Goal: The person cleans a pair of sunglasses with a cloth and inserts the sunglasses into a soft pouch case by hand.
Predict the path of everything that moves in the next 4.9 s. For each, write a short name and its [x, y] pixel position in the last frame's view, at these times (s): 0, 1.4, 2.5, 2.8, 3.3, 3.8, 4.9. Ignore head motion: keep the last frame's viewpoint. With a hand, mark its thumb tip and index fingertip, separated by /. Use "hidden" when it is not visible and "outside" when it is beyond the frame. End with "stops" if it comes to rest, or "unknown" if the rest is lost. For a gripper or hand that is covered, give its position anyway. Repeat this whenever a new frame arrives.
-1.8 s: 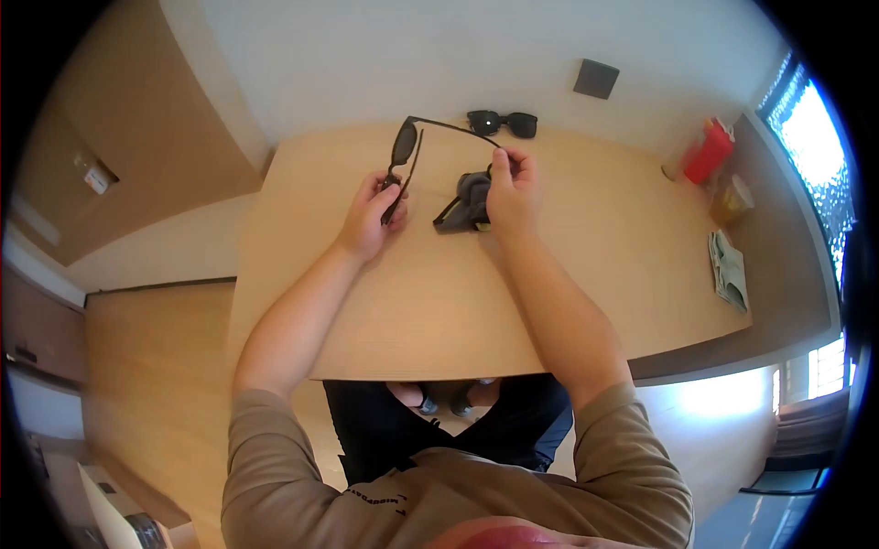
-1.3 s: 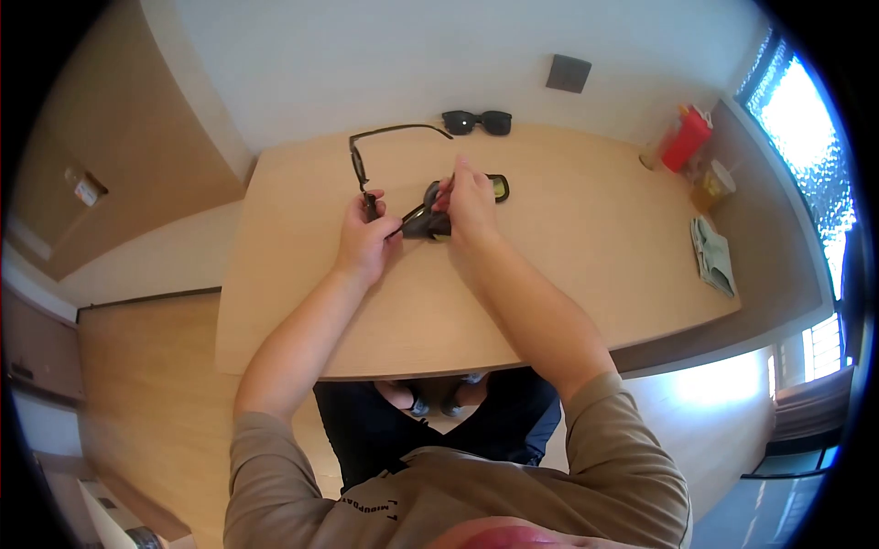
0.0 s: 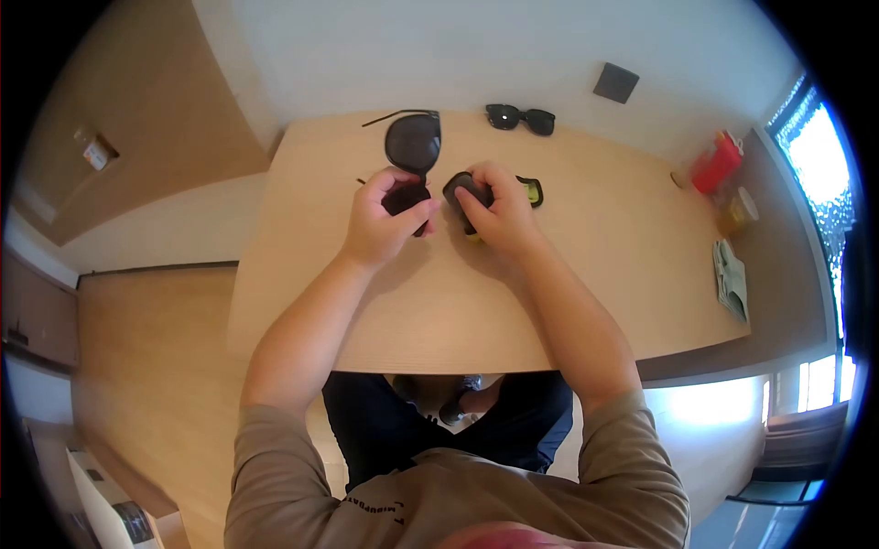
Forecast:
black sunglasses: [419, 174] [441, 187] [456, 202] [459, 207] [460, 208] [456, 208] [454, 214]
gray and yellow-green cloth: [472, 200] [475, 225] [476, 232] [464, 233] [466, 228] [458, 235] [478, 237]
left hand: [430, 204]/[422, 181] [435, 191]/[439, 184] [437, 199]/[459, 192] [430, 200]/[462, 200] [431, 210]/[465, 205] [418, 209]/[461, 201] [400, 203]/[463, 199]
right hand: [462, 194]/[473, 186] [448, 203]/[466, 162] [464, 175]/[463, 170] [455, 183]/[463, 173] [479, 167]/[466, 181] [457, 181]/[456, 179] [474, 176]/[452, 182]

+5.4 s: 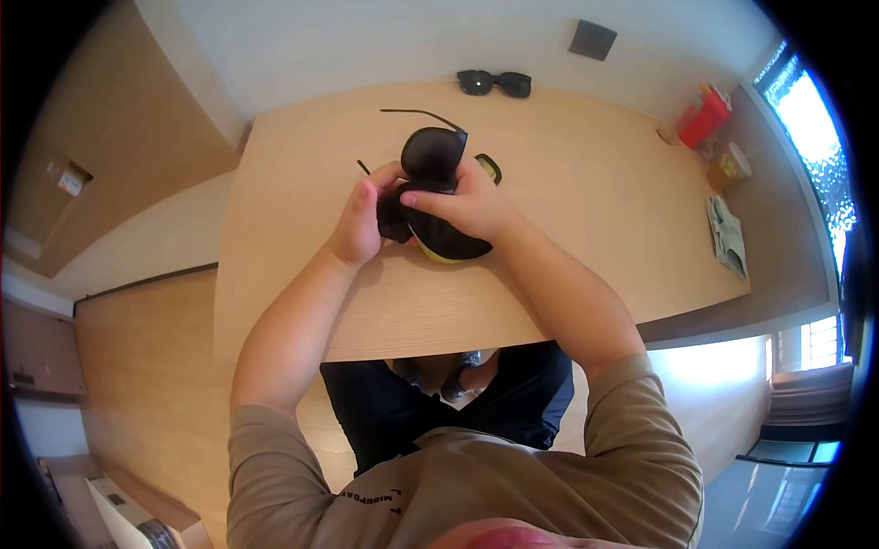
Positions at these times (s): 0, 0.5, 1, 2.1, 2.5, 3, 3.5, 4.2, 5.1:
black sunglasses: [426, 184] [421, 184] [419, 176] [412, 162] [416, 167] [416, 167] [420, 175] [406, 171] [404, 170]
left hand: [356, 175]/[426, 167] [341, 162]/[420, 160] [335, 160]/[413, 160] [336, 154]/[421, 149] [334, 152]/[426, 154] [339, 153]/[427, 154] [339, 157]/[423, 157] [320, 159]/[398, 146] [320, 161]/[398, 149]
right hand: [408, 204]/[405, 167] [410, 187]/[404, 158] [396, 213]/[406, 151] [385, 203]/[405, 158] [387, 224]/[402, 158] [392, 203]/[399, 161] [392, 230]/[397, 171] [390, 211]/[401, 161] [391, 209]/[398, 172]

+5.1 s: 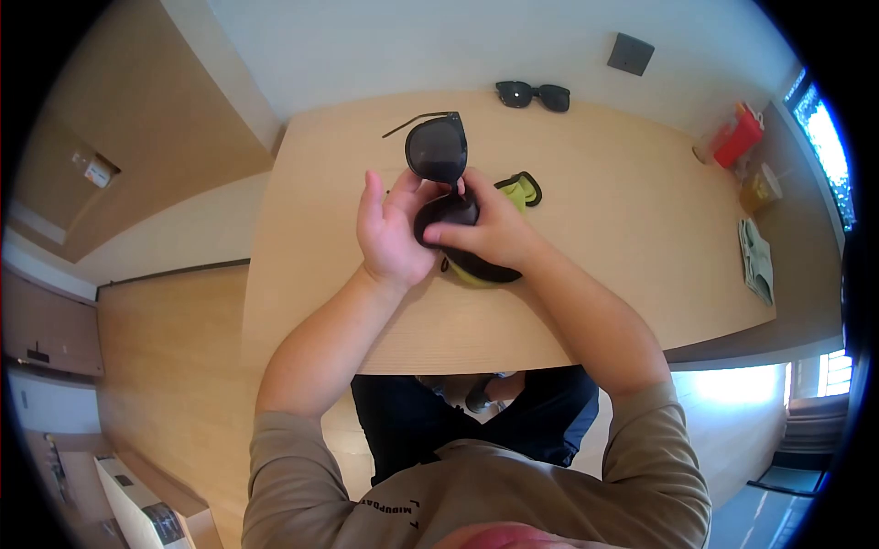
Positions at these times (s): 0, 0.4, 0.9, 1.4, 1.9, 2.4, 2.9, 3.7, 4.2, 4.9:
left hand: [362, 170]/[443, 162] [355, 171]/[438, 162] [361, 172]/[439, 173] [372, 172]/[448, 181] [372, 171]/[449, 181] [364, 168]/[441, 176] [361, 169]/[433, 170] [362, 169]/[435, 171] [364, 168]/[436, 172] [354, 167]/[427, 167]
right hand: [433, 223]/[441, 185] [435, 224]/[442, 190] [434, 238]/[447, 202] [429, 251]/[435, 189] [431, 244]/[437, 194] [436, 224]/[442, 197] [431, 228]/[444, 196] [434, 231]/[443, 198] [434, 228]/[440, 187] [440, 240]/[446, 173]

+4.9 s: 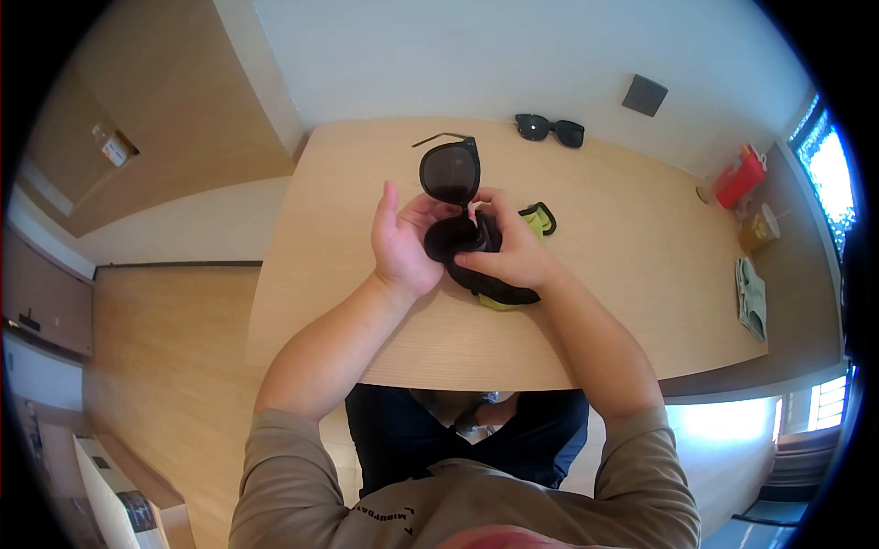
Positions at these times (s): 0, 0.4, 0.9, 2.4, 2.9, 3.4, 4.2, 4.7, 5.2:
black sunglasses: [459, 207] [459, 208] [463, 215] [449, 212] [436, 224] [462, 268] [471, 279] [477, 264] [485, 266]
gray and yellow-green cloth: [494, 276] [491, 268] [487, 277] [518, 258] [508, 274] [513, 259] [503, 272] [507, 260] [507, 258]
left hand: [385, 182]/[455, 191] [387, 185]/[453, 193] [394, 187]/[456, 194] [411, 175]/[417, 179] [403, 169]/[412, 172] [454, 195]/[459, 198] [469, 211]/[465, 209] [459, 205]/[469, 210] [453, 205]/[487, 207]
right hand: [459, 261]/[469, 198] [458, 235]/[473, 201] [446, 258]/[465, 212] [503, 218]/[500, 190] [476, 255]/[469, 242] [491, 214]/[492, 196] [473, 227]/[477, 219] [485, 208]/[493, 210] [489, 205]/[490, 199]

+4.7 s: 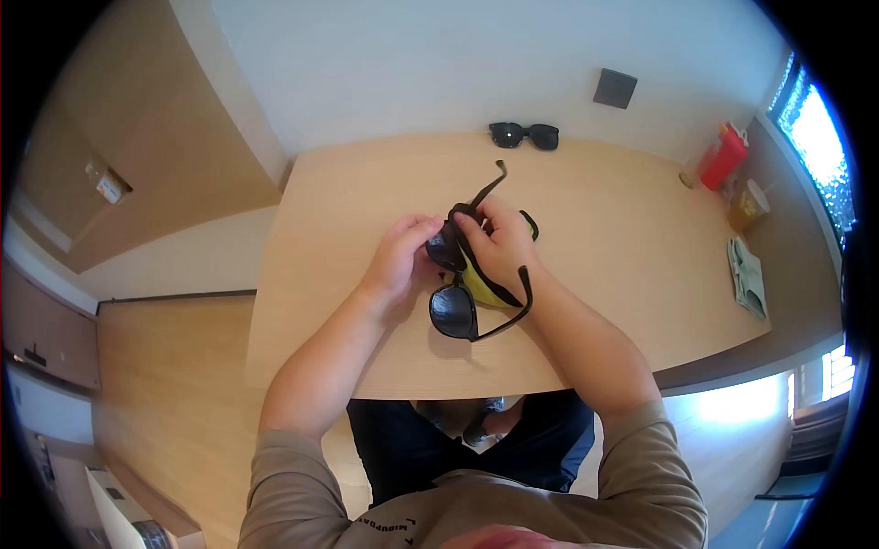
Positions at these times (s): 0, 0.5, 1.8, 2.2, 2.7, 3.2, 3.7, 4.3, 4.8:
gray and yellow-green cloth: [485, 269] [483, 267] [498, 229] [483, 258] [495, 230] [500, 227] [503, 220] [493, 233] [487, 256]
left hand: [431, 220]/[442, 224] [423, 221]/[458, 219] [427, 218]/[457, 228] [440, 223]/[461, 229] [431, 216]/[448, 227] [423, 209]/[441, 225] [421, 209]/[441, 208] [423, 210]/[449, 212] [434, 215]/[462, 213]
right hand: [458, 221]/[467, 222] [459, 218]/[461, 211] [517, 177]/[516, 176] [463, 214]/[465, 221] [518, 173]/[518, 174] [523, 173]/[527, 169] [531, 175]/[527, 169] [507, 183]/[500, 177] [466, 217]/[469, 203]

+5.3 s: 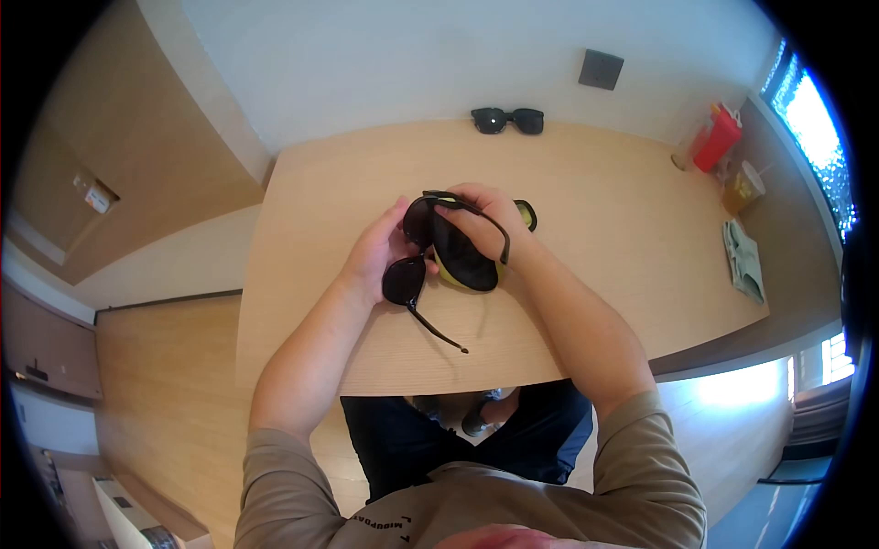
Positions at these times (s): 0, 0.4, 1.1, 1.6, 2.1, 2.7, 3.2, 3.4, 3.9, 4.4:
black sunglasses: [418, 253] [439, 226] [439, 224] [437, 222] [437, 229] stops
left hand: [402, 201]/[434, 216] [426, 224]/[444, 234] [414, 230]/[439, 227] [413, 233]/[440, 228] [414, 240]/[438, 229] [426, 254]/[449, 228] [436, 262]/[452, 237] stops
right hand: [440, 210]/[438, 204] [455, 189]/[462, 187] [468, 184]/[480, 198] [463, 177]/[470, 199] [441, 205]/[443, 214] [454, 182]/[453, 192] [447, 189]/[448, 197] [444, 192]/[447, 198] [451, 183]/[446, 197] [450, 185]/[448, 203]

